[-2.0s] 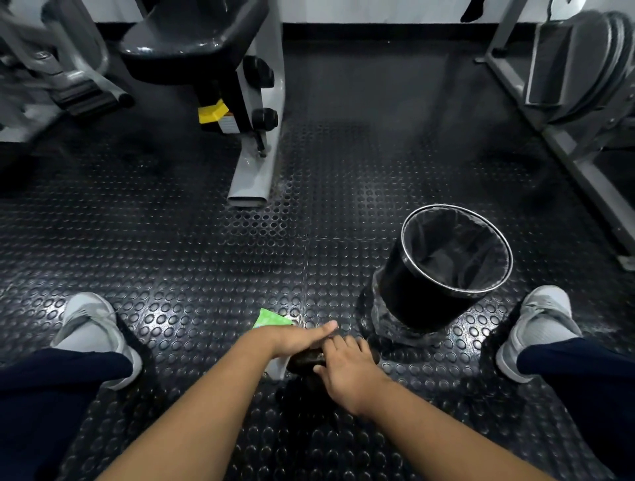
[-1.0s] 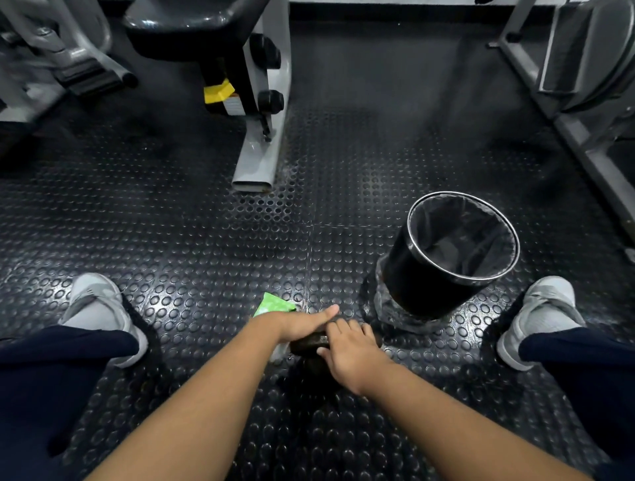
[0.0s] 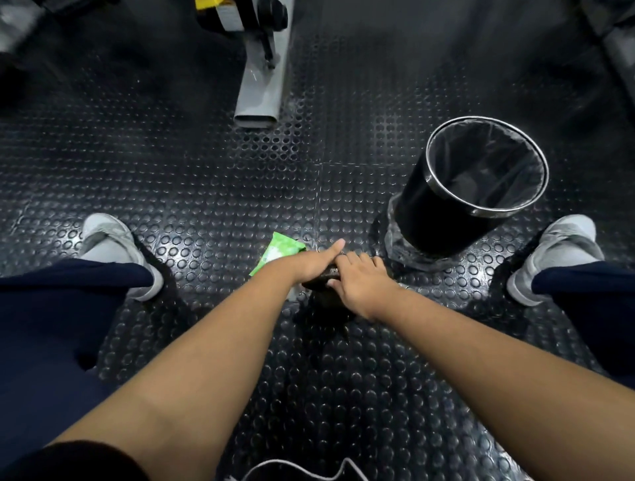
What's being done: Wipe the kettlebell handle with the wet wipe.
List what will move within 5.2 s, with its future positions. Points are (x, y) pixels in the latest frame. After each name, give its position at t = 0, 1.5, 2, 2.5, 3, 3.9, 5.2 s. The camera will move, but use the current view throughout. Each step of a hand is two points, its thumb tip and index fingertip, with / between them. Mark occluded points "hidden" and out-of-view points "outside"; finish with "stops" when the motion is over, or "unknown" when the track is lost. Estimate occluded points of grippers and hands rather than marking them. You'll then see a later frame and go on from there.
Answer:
white wet wipe: (294, 294) (298, 287) (299, 286) (300, 280) (315, 280) hidden (318, 281)
left hand: (348, 241)/(331, 278) (356, 236)/(325, 285) (351, 230)/(322, 279) (318, 220)/(314, 268) (295, 240)/(326, 273) (278, 231)/(327, 261) (275, 230)/(321, 254)

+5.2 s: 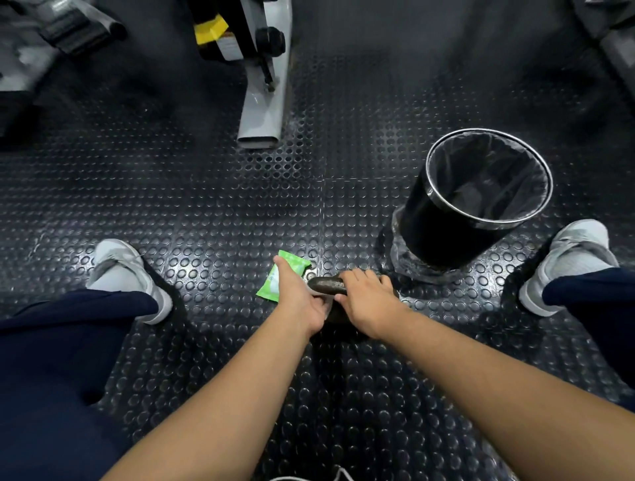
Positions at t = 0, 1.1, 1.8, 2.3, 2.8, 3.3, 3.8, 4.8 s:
white wet wipe: (323, 300) hidden hidden (324, 318) (317, 307) (315, 290) (328, 312) (324, 311)
left hand: (279, 252)/(326, 273) (295, 251)/(335, 275) (295, 256)/(334, 286) (290, 255)/(332, 288) (288, 237)/(335, 275) (285, 239)/(326, 279) (298, 247)/(337, 280) (304, 253)/(334, 288)

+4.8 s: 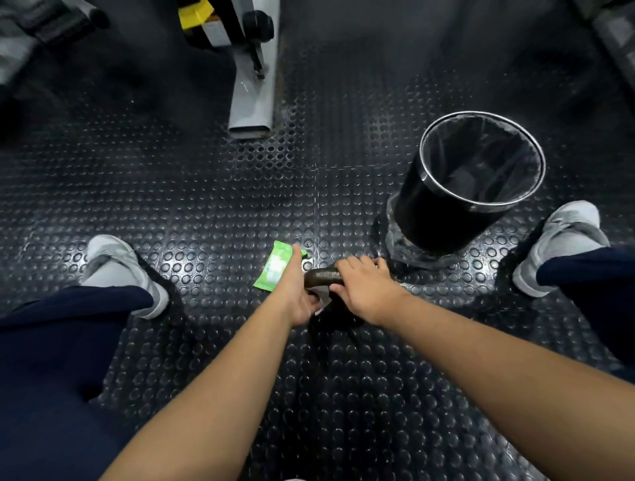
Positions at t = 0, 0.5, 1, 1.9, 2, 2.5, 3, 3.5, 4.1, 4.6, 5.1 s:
white wet wipe: (321, 299) (322, 299) (326, 297) (313, 290) (318, 290) (317, 292) (319, 295) (319, 294) (309, 291) (321, 291) (302, 296)
left hand: (300, 241)/(331, 276) (303, 240)/(334, 277) (297, 239)/(334, 272) (291, 229)/(325, 268) (295, 235)/(329, 269) (286, 232)/(329, 272) (278, 234)/(326, 269) (287, 232)/(331, 272) (274, 230)/(315, 280) (278, 236)/(327, 273) (297, 285)/(294, 288)

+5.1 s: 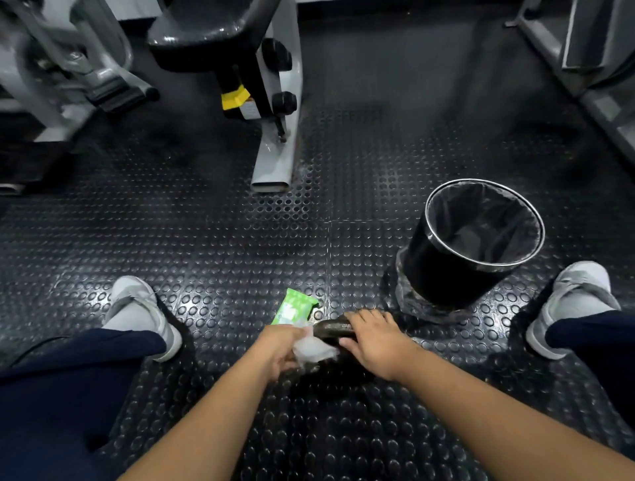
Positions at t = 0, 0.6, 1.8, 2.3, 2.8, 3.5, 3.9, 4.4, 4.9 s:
white wet wipe: (313, 347) (337, 366) (332, 318) (332, 316) (331, 314) (333, 328) (334, 337) stops
left hand: (309, 336)/(305, 338) (357, 325)/(339, 346) (335, 328)/(350, 308) (334, 323)/(349, 306) (332, 327)/(350, 307) (331, 329)/(349, 307) (329, 326)/(348, 308) (330, 325)/(342, 318) (326, 327)/(342, 316)
right hand: (342, 335)/(346, 314) (334, 364)/(329, 357) (331, 351)/(326, 334) (321, 358)/(313, 353) (323, 352)/(317, 357) (323, 363)/(318, 355) (332, 363)/(321, 350) stops

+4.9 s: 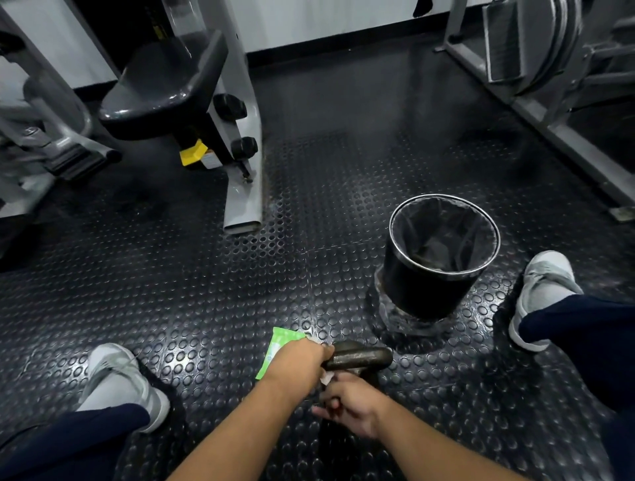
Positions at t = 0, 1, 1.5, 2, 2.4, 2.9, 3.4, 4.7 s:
white wet wipe: (326, 375) hidden hidden (320, 361) (326, 374) (323, 374) hidden (324, 374)

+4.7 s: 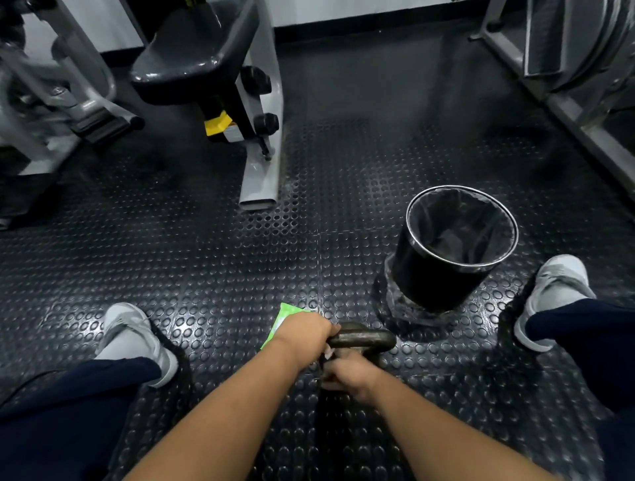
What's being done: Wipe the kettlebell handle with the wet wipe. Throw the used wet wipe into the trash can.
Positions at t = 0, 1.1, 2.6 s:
white wet wipe: (328, 350) hidden (486, 200)
left hand: (323, 340)/(334, 329) (324, 342)/(333, 330) (423, 239)/(418, 233)
right hand: (320, 373)/(315, 362) (314, 362)/(317, 362) (496, 194)/(485, 202)

